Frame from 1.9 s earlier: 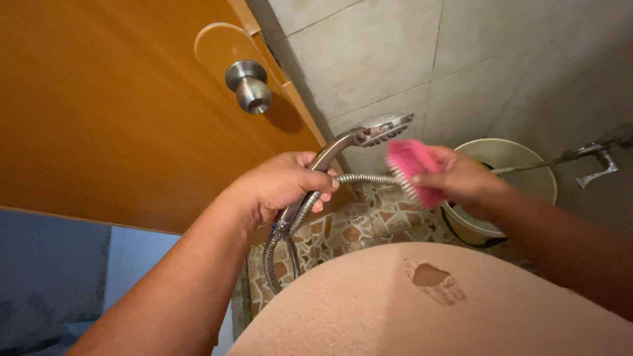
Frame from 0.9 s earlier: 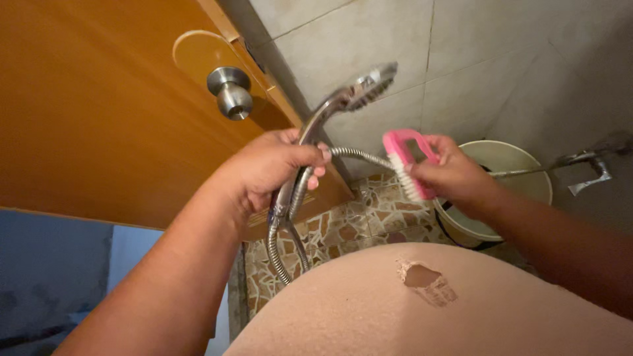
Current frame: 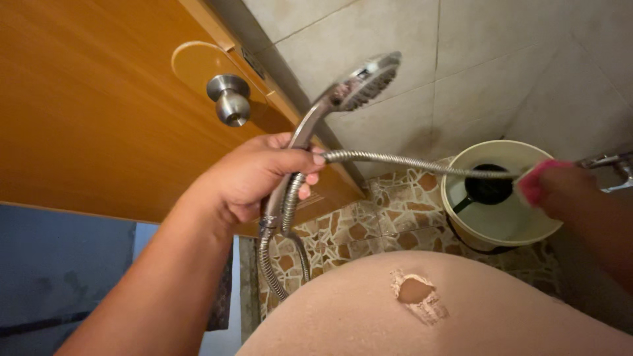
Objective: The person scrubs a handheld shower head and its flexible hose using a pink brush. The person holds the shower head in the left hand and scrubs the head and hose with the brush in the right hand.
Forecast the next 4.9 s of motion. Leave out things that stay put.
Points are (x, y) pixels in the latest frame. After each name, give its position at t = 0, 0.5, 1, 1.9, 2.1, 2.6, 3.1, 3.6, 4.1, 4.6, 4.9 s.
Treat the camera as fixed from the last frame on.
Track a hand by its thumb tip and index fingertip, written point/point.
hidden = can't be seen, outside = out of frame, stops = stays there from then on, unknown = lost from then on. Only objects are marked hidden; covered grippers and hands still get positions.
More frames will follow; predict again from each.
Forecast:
chrome handheld shower head with hose: (315, 117) (328, 118) (319, 118) (313, 112) (317, 115) (352, 97) (404, 136) (424, 140) (416, 138) (410, 135) (412, 144)
pink scrub brush: (537, 181) (495, 172) (512, 181) (404, 154) (410, 162) (445, 177) outside (614, 172) (579, 178) (586, 183) (609, 186)
left hand: (317, 160)/(319, 156) (327, 163)/(328, 160) (319, 160)/(321, 159) (318, 155)/(316, 154) (324, 157)/(323, 154) (355, 143)/(355, 141) (403, 175)/(398, 168) (423, 179)/(417, 174) (412, 175)/(410, 171) (405, 173)/(403, 169) (408, 182)/(407, 176)
right hand: (475, 167)/(472, 163) (503, 174)/(498, 181) (492, 160)/(481, 154) (411, 152)/(401, 136) (413, 172)/(416, 150) (445, 181)/(445, 166) (564, 165)/(565, 163) (601, 161)/(598, 166) (592, 166)/(589, 175) (597, 171)/(595, 174) (591, 174)/(589, 175)

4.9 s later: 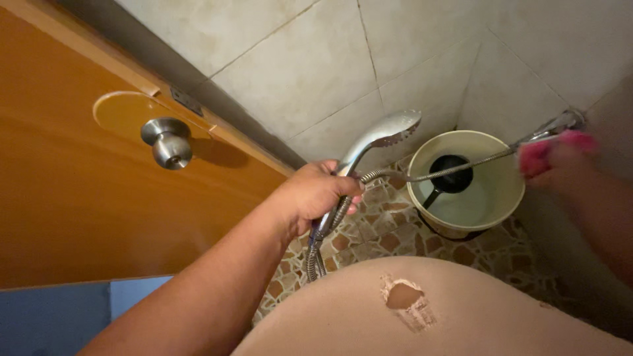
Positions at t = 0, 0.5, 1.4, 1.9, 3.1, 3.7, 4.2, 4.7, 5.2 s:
chrome handheld shower head with hose: (356, 152) (356, 159) (363, 169) (355, 178) (368, 175) (363, 178) (389, 175) (386, 168) (365, 160)
pink scrub brush: (549, 151) (547, 155) (569, 104) (580, 98) (565, 140) (577, 175) (560, 137) (540, 141) (491, 164)
left hand: (360, 189)/(359, 184) (360, 198)/(358, 192) (368, 201)/(365, 198) (368, 206)/(363, 204) (374, 206)/(372, 203) (369, 210)/(365, 208) (391, 212)/(389, 206) (393, 197)/(391, 193) (374, 188)/(369, 187)
right hand: (532, 143)/(530, 144) (548, 138)/(537, 156) (577, 111)/(585, 112) (555, 110)/(554, 106) (551, 133)/(558, 127) (509, 136)/(506, 137) (569, 131)/(556, 137) (569, 128)/(550, 135) (496, 150)/(490, 152)

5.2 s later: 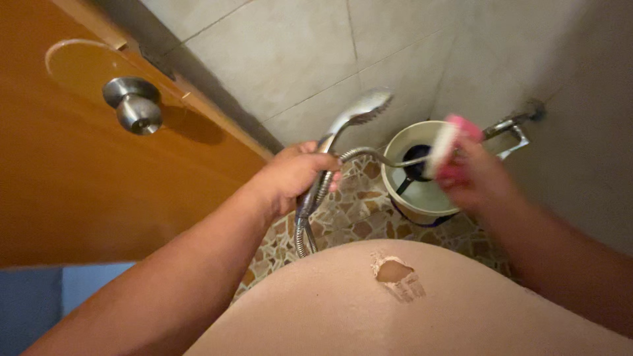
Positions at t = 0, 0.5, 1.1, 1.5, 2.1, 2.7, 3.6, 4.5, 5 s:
chrome handheld shower head with hose: (331, 134) (276, 136) (262, 181) (261, 176) (252, 155) (239, 144) (249, 148) (269, 169) (262, 159)
pink scrub brush: (451, 149) (333, 161) (326, 205) (332, 198) (355, 165) (393, 154) (352, 146) (424, 160) (404, 169)
left hand: (339, 163)/(334, 161) (286, 173)/(285, 171) (273, 213)/(274, 216) (273, 207)/(274, 207) (264, 189)/(264, 190) (251, 177)/(253, 175) (258, 185)/(260, 182) (237, 184)/(240, 178) (244, 188)/(242, 182)
right hand: (456, 136)/(451, 138) (332, 160)/(328, 145) (318, 202)/(320, 189) (327, 188)/(323, 182) (353, 168)/(351, 158) (377, 153)/(370, 137) (361, 156)/(343, 160) (400, 154)/(412, 163) (386, 166)/(392, 167)

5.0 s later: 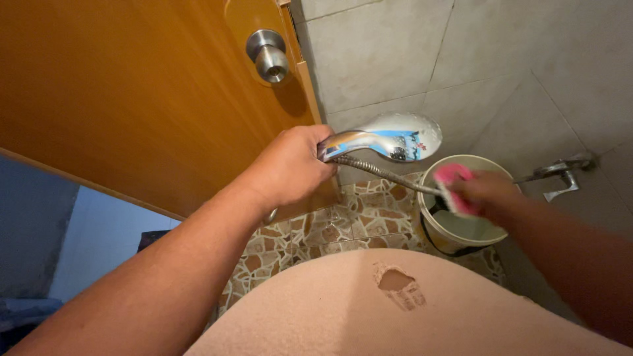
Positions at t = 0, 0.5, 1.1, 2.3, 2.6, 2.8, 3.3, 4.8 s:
chrome handheld shower head with hose: (361, 141) (360, 139) (349, 134) (346, 143) (343, 140) (344, 146) (351, 153) (330, 115)
pink scrub brush: (455, 188) (429, 182) (384, 177) (383, 180) (388, 180) (405, 185) (393, 188) (393, 85)
left hand: (335, 165)/(333, 159) (342, 173)/(333, 169) (344, 172)/(336, 172) (351, 165)/(352, 173) (340, 165)/(354, 170) (341, 174)/(354, 173) (346, 177)/(354, 180) (338, 140)/(345, 145)
right hand: (439, 181)/(441, 184) (419, 177)/(411, 166) (393, 174)/(388, 164) (388, 175)/(382, 168) (388, 176)/(382, 169) (392, 173)/(387, 167) (391, 180)/(385, 174) (381, 110)/(393, 96)

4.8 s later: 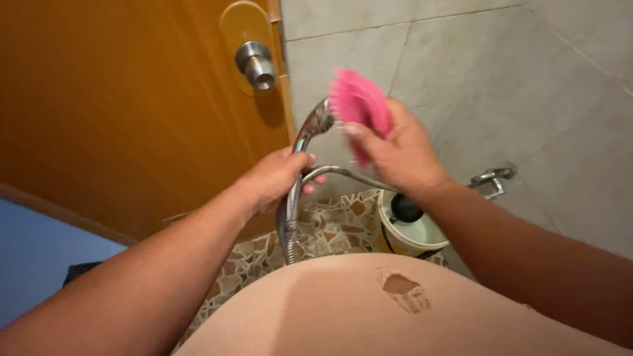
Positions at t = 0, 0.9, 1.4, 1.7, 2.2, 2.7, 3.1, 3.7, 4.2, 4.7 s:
chrome handheld shower head with hose: (304, 137) (219, 174) (153, 222) (126, 253) (88, 256) (65, 234) (111, 222) (120, 261) (196, 258) (212, 259)
pink scrub brush: (358, 109) (234, 159) (175, 233) (177, 265) (160, 274) (189, 265) (250, 284) (202, 304) (205, 294) (157, 286)
left hand: (312, 159)/(318, 163) (254, 180)/(264, 172) (172, 231)/(180, 202) (137, 242)/(181, 230) (66, 250)/(175, 214) (51, 221)/(133, 224) (96, 212)/(176, 213) (96, 246)/(203, 241) (218, 271)/(237, 268) (231, 278)/(249, 269)
right hand: (351, 128)/(358, 118) (235, 163)/(237, 153) (141, 241)/(141, 229) (153, 264)/(166, 255) (160, 292)/(178, 258) (168, 273)/(193, 257) (223, 280)/(250, 276) (193, 320)/(229, 280) (175, 300)/(211, 259) (140, 316)/(179, 255)

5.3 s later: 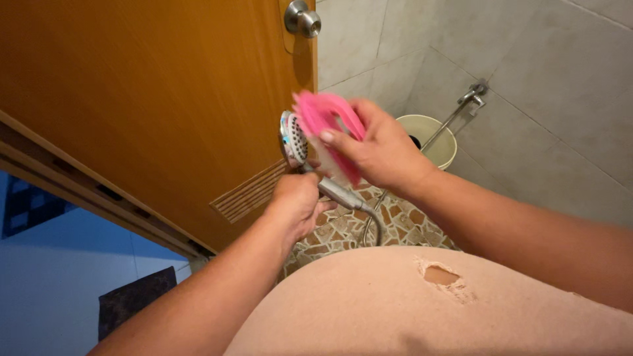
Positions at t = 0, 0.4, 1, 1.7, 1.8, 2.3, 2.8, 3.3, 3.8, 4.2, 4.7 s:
chrome handheld shower head with hose: (302, 163) (298, 168) (287, 166) (304, 176) (295, 169) (302, 158) (301, 160) (295, 155) (306, 153) (305, 149) (248, 143)
pink scrub brush: (328, 132) (308, 129) (316, 155) (309, 124) (311, 139) (326, 126) (309, 121) (339, 144) (320, 112) (322, 123) (365, 176)
left hand: (320, 175)/(322, 165) (317, 170)/(326, 162) (313, 165)/(321, 162) (322, 178)/(325, 168) (318, 177)/(322, 168) (315, 166)/(315, 152) (311, 169)/(318, 161) (317, 152)/(317, 156) (328, 165)/(325, 158) (327, 158)/(329, 154) (220, 122)/(231, 122)
right hand: (321, 138)/(328, 123) (312, 142)/(318, 116) (314, 167)/(323, 147) (313, 125)/(309, 118) (308, 133)/(306, 125) (318, 128)/(321, 123) (317, 129)/(327, 105) (327, 150)/(340, 135) (324, 130)/(337, 102) (326, 137)/(338, 112) (352, 169)/(358, 173)

